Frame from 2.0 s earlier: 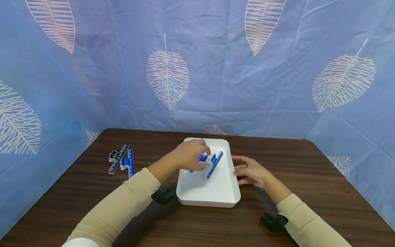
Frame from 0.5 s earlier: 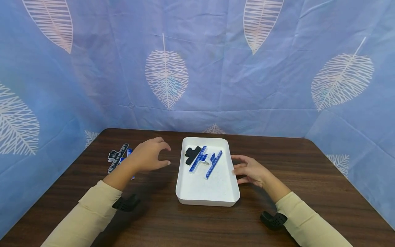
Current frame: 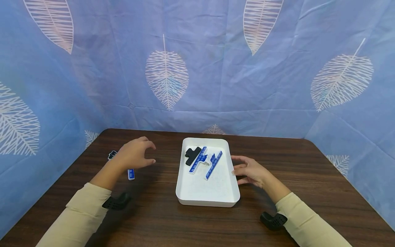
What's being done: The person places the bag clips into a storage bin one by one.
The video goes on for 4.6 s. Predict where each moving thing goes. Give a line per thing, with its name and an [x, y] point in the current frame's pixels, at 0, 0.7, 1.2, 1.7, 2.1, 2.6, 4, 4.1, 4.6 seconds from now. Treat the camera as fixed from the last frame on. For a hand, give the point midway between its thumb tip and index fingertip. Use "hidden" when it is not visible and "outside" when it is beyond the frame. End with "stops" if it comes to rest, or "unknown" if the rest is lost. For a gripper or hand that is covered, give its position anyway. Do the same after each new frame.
blue piano-key bag clip: [131, 171] [131, 171] [131, 171] [131, 164] [135, 164] [135, 165] [149, 161] [151, 160] [161, 155]
left hand: [159, 156] [145, 156] [140, 158] [139, 162] [144, 163] [145, 164] [161, 159] [163, 158] [173, 154]

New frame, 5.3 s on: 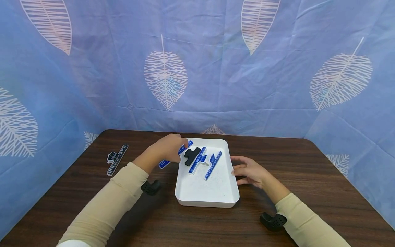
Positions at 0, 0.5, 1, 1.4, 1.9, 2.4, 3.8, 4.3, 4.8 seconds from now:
blue piano-key bag clip: [176, 154] [187, 156] [194, 157] [194, 160] [193, 162] stops
left hand: [189, 154] [200, 155] [205, 157] [206, 160] [206, 160] [205, 158] [189, 156] [176, 154] [162, 151]

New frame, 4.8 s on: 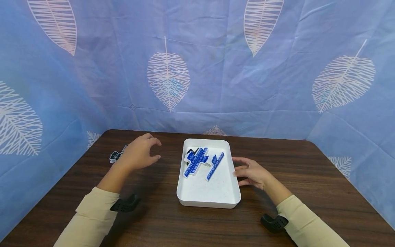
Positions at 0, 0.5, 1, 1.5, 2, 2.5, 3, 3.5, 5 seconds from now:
black piano-key bag clip: [117, 156] [117, 156] [117, 156] [117, 156] [119, 159] [119, 159] [120, 160] [126, 159] [151, 150]
left hand: [165, 151] [150, 152] [139, 153] [129, 153] [125, 154] [126, 156] [128, 157] [133, 156] [158, 150]

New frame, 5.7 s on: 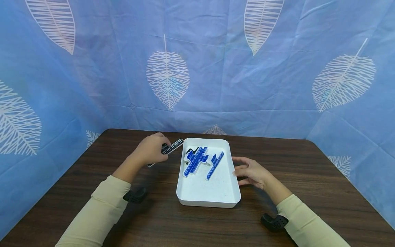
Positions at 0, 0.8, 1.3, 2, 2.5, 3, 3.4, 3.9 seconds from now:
black piano-key bag clip: [166, 151] [186, 153] [194, 153] [201, 157] stops
left hand: [173, 151] [193, 153] [201, 154] [208, 158] [209, 158] [209, 157] [207, 157] [202, 157]

